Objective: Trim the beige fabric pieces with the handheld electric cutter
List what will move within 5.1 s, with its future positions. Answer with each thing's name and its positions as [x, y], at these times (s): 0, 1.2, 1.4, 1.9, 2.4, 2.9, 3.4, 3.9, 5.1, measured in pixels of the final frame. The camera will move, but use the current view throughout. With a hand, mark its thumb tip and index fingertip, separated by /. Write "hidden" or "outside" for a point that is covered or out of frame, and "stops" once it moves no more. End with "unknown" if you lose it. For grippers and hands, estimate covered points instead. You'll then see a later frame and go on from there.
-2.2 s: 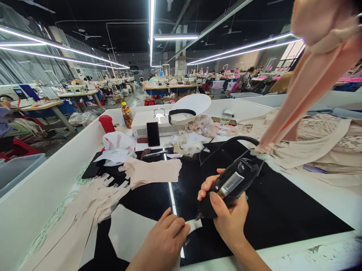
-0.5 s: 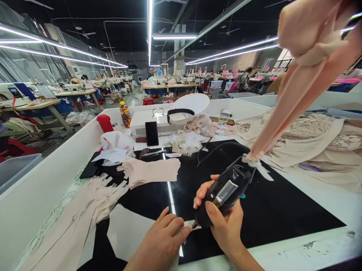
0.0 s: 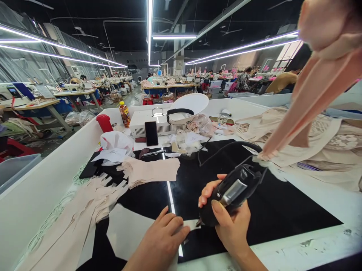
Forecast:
black handheld electric cutter: [232, 193] [246, 211] [247, 213] [248, 216] [240, 207] [244, 211] [245, 213] [245, 214] [226, 203]
beige fabric piece: [140, 235] [146, 232] [146, 232] [146, 233] stops
left hand: [179, 230]/[189, 230] [179, 243]/[181, 232] [181, 248]/[180, 231] outside/[187, 235] outside/[188, 237] outside/[185, 240] outside/[183, 239] outside/[186, 241] outside/[190, 247]
right hand: [210, 196]/[217, 180] [217, 212]/[226, 196] [217, 214]/[227, 198] [219, 218]/[227, 200] [215, 210]/[223, 193] [213, 212]/[224, 196] [214, 213]/[225, 198] [214, 215]/[224, 197] [201, 210]/[210, 192]

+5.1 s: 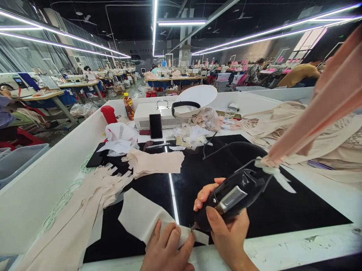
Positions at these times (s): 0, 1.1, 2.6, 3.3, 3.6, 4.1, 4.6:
black handheld electric cutter: [233, 196] [217, 193] [222, 193] [211, 188] [208, 186] [226, 186] [239, 212]
left hand: [194, 265]/[192, 235] [191, 261]/[191, 238] [184, 256]/[181, 230] [186, 258]/[181, 231] [186, 257]/[182, 231] [153, 233]/[170, 225] [164, 222]/[170, 212]
right hand: [206, 202]/[216, 184] [193, 200]/[203, 181] [196, 198]/[207, 181] [189, 193]/[199, 177] [187, 190]/[196, 177] [203, 194]/[211, 177] [210, 225]/[213, 196]

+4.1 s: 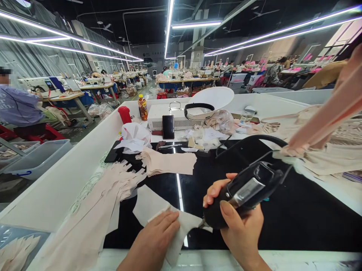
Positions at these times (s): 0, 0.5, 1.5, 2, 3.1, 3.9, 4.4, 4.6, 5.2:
black handheld electric cutter: [245, 190] [262, 218] [255, 215] [257, 214] [248, 194] [240, 195] [239, 195] [237, 194] [247, 205]
beige fabric piece: [166, 215] [165, 215] [163, 218] [162, 216] [163, 215] [163, 216] [163, 216] [163, 215] [184, 239]
left hand: [165, 231]/[181, 224] [175, 221]/[181, 212] [197, 250]/[199, 250] [188, 241]/[193, 238] [184, 244]/[192, 238] [186, 243]/[193, 235] [186, 232]/[191, 224] [188, 234]/[192, 224] [188, 238]/[193, 234]
right hand: [220, 197]/[228, 179] [229, 227]/[232, 200] [224, 223]/[229, 199] [226, 222]/[229, 198] [217, 199]/[226, 183] [212, 199]/[222, 183] [211, 198]/[221, 183] [210, 197]/[220, 182] [220, 213]/[225, 192]

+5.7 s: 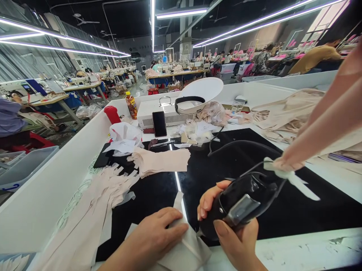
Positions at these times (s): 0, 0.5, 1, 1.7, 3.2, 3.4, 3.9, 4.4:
black handheld electric cutter: [242, 204] [247, 202] [236, 198] [230, 195] [224, 197] [224, 196] [227, 193] [219, 189]
beige fabric piece: [183, 242] [184, 233] [183, 232] [183, 235] [180, 238] stops
left hand: [183, 236]/[188, 229] [189, 258]/[196, 235] [188, 257]/[196, 233] [198, 263]/[194, 234] [175, 230]/[182, 222] [175, 233]/[182, 225] [177, 238]/[186, 225] [178, 240]/[186, 226]
right hand: [216, 216]/[219, 189] [217, 211]/[223, 189] [207, 202]/[216, 184] [202, 200]/[211, 182] [202, 202]/[207, 185] [201, 203]/[206, 185] [201, 198]/[210, 181] [196, 192]/[206, 178]

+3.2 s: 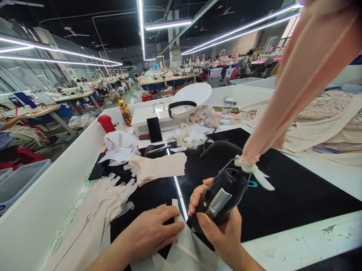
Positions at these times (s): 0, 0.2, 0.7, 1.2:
black handheld electric cutter: [221, 199] [221, 198] [223, 195] [216, 191]
left hand: [177, 238]/[183, 229] [178, 242]/[184, 232] [180, 247]/[188, 232] [181, 249]/[189, 232]
right hand: [200, 206]/[203, 189] [199, 207]/[202, 189] [200, 203]/[207, 184] [194, 196]/[203, 181]

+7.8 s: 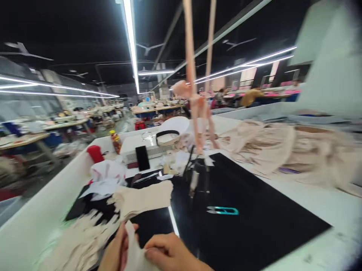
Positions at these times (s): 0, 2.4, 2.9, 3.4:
beige fabric piece: [136, 254] outside outside outside

